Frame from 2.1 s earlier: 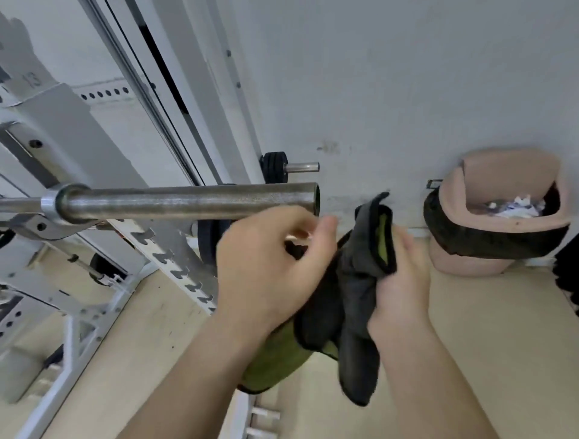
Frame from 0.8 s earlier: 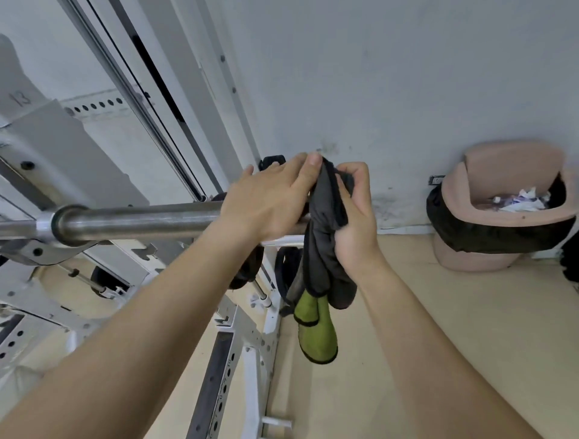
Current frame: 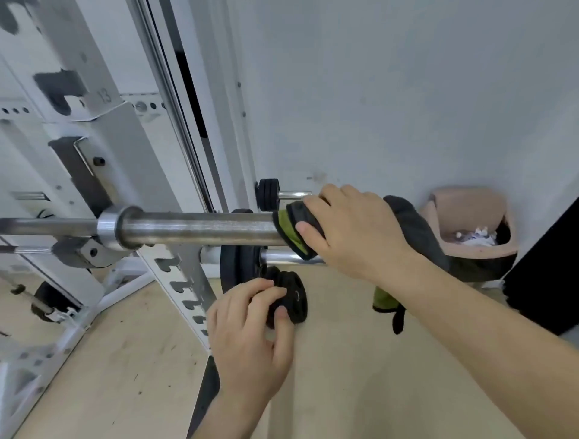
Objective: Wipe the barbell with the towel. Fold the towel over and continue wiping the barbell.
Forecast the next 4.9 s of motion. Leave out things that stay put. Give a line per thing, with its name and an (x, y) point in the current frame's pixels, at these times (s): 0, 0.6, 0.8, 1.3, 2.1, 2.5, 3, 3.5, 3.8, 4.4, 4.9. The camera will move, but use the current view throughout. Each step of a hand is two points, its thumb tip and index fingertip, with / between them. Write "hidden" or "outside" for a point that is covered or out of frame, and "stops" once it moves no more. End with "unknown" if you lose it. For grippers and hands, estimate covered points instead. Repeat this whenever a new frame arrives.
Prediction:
green and dark gray towel: (398, 231) (370, 245) (367, 243) (356, 250) (245, 245) (378, 248) (325, 260) outside hidden hidden hidden
left hand: (275, 304)/(281, 289) (104, 220)/(115, 204) (102, 230)/(107, 209) (105, 215)/(116, 198) (132, 141)/(122, 151) (126, 127)/(121, 144) (186, 213)/(195, 209) outside unknown
right hand: (302, 220)/(313, 205) (307, 204)/(323, 206) (308, 206)/(323, 207) (283, 196)/(297, 210) (154, 206)/(175, 213) (347, 201)/(361, 219) (248, 181)/(262, 207) outside unknown

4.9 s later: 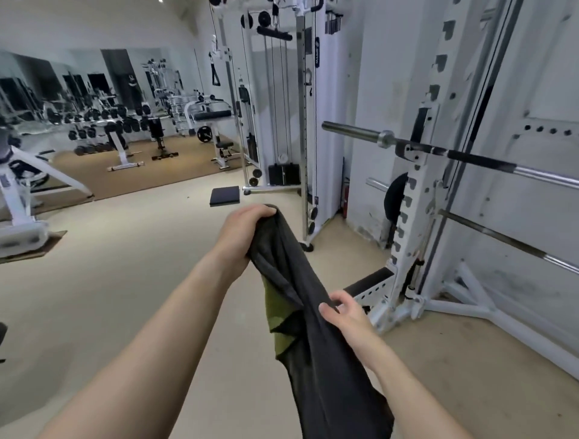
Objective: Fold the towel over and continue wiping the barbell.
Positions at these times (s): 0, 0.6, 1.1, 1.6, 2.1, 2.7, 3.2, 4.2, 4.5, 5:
green and dark gray towel: (312, 335) (235, 198) (267, 187) (287, 145) (302, 124) (332, 128) (349, 135) (331, 134) (342, 135) (353, 135)
left hand: (274, 210)/(279, 212) (212, 137)/(214, 143) (270, 159)/(270, 158) (287, 133)/(290, 132) (301, 133)/(303, 131) (331, 122)/(333, 127) (352, 124)/(347, 129) (339, 120)/(336, 128) (346, 120)/(343, 128) (359, 122)/(351, 128)
right hand: (313, 310)/(323, 313) (280, 236)/(287, 241) (277, 171)/(273, 175) (294, 137)/(293, 139) (306, 104)/(309, 109) (335, 120)/(340, 127) (356, 125)/(362, 131) (337, 121)/(343, 128) (350, 126)/(357, 130) (389, 125)/(393, 133)

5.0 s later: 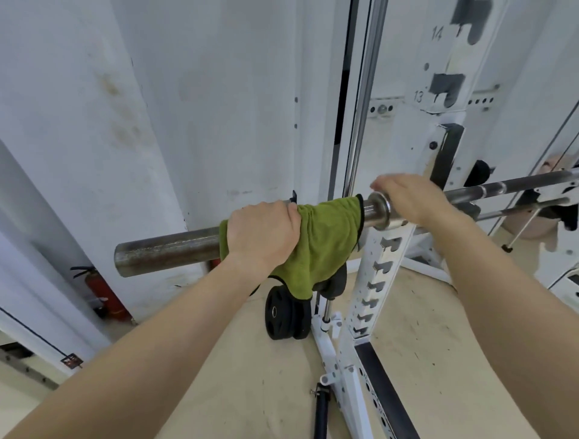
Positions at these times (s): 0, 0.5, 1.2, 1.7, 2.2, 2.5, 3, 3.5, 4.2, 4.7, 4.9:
green and dark gray towel: (312, 243) (354, 241) (349, 240) (249, 267) (206, 275) (340, 253) (318, 249) (213, 270) (351, 234) (152, 258) (167, 270)
left hand: (291, 201)/(277, 228) (356, 186)/(342, 209) (360, 226)/(334, 200) (234, 230)/(225, 226) (202, 225)/(193, 234) (332, 211)/(313, 218) (192, 213)/(182, 236) (115, 241)/(133, 224) (117, 206)/(159, 215) (62, 225)/(113, 219) (104, 214)/(123, 230)
right hand: (381, 180)/(375, 191) (399, 200)/(387, 188) (370, 195)/(362, 182) (239, 208)/(255, 223) (196, 216)/(224, 229) (339, 193)/(342, 206) (283, 205)/(300, 228) (147, 228)/(174, 250) (333, 195)/(334, 209) (70, 234)/(90, 248) (116, 242)/(126, 239)

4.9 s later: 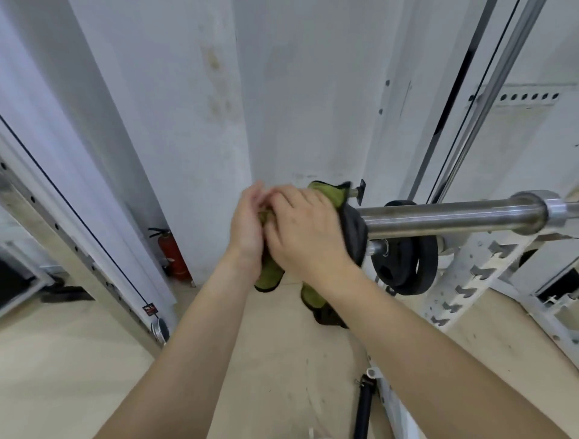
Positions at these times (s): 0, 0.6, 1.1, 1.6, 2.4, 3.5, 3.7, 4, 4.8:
green and dark gray towel: (315, 244) (465, 240) (314, 256) (443, 248) (313, 252) (526, 232) (509, 224) (511, 225) (241, 211)
left hand: (264, 184)/(284, 201) (388, 183)/(362, 199) (271, 213)/(276, 199) (455, 190)/(424, 209) (274, 203)/(279, 220) (492, 194)/(444, 219) (508, 218)/(470, 224) (487, 184)/(440, 215) (250, 235)/(213, 206)
right hand: (273, 212)/(274, 209) (486, 186)/(480, 200) (293, 193)/(303, 213) (454, 187)/(456, 210) (297, 202)/(306, 213) (516, 181)/(506, 194) (505, 182)/(490, 192) (503, 180)/(492, 190) (241, 162)/(235, 179)

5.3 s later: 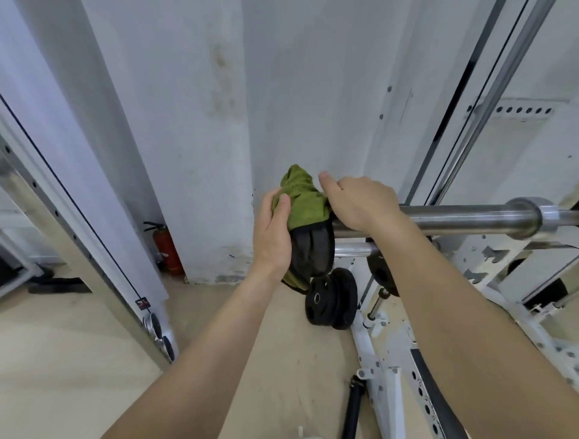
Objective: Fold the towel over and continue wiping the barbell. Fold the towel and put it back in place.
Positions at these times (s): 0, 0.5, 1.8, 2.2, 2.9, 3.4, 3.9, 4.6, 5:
green and dark gray towel: (305, 228) (305, 239) (313, 216) (429, 216) (405, 366) outside outside outside outside
left hand: (282, 196)/(292, 191) (285, 196)/(302, 203) (302, 195)/(299, 194) (445, 197)/(422, 195) (351, 359)/(349, 360) outside outside outside outside
right hand: (325, 172)/(334, 198) (335, 203)/(353, 223) (383, 226)/(379, 204) (469, 248)/(483, 221) (426, 343)/(425, 318) outside outside outside (557, 350)/(565, 359)

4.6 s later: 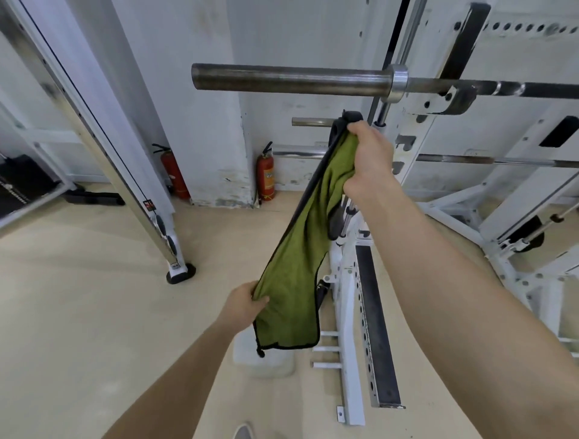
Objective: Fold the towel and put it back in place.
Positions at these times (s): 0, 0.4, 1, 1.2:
green and dark gray towel: (303, 249) (309, 234) (269, 284) (268, 292)
left hand: (264, 301)/(267, 297) (234, 273)/(228, 282) (254, 251)/(254, 255) (273, 260)/(265, 250)
right hand: (343, 129)/(349, 136) (356, 151)/(367, 162) (286, 263)/(285, 254) (277, 267)/(277, 259)

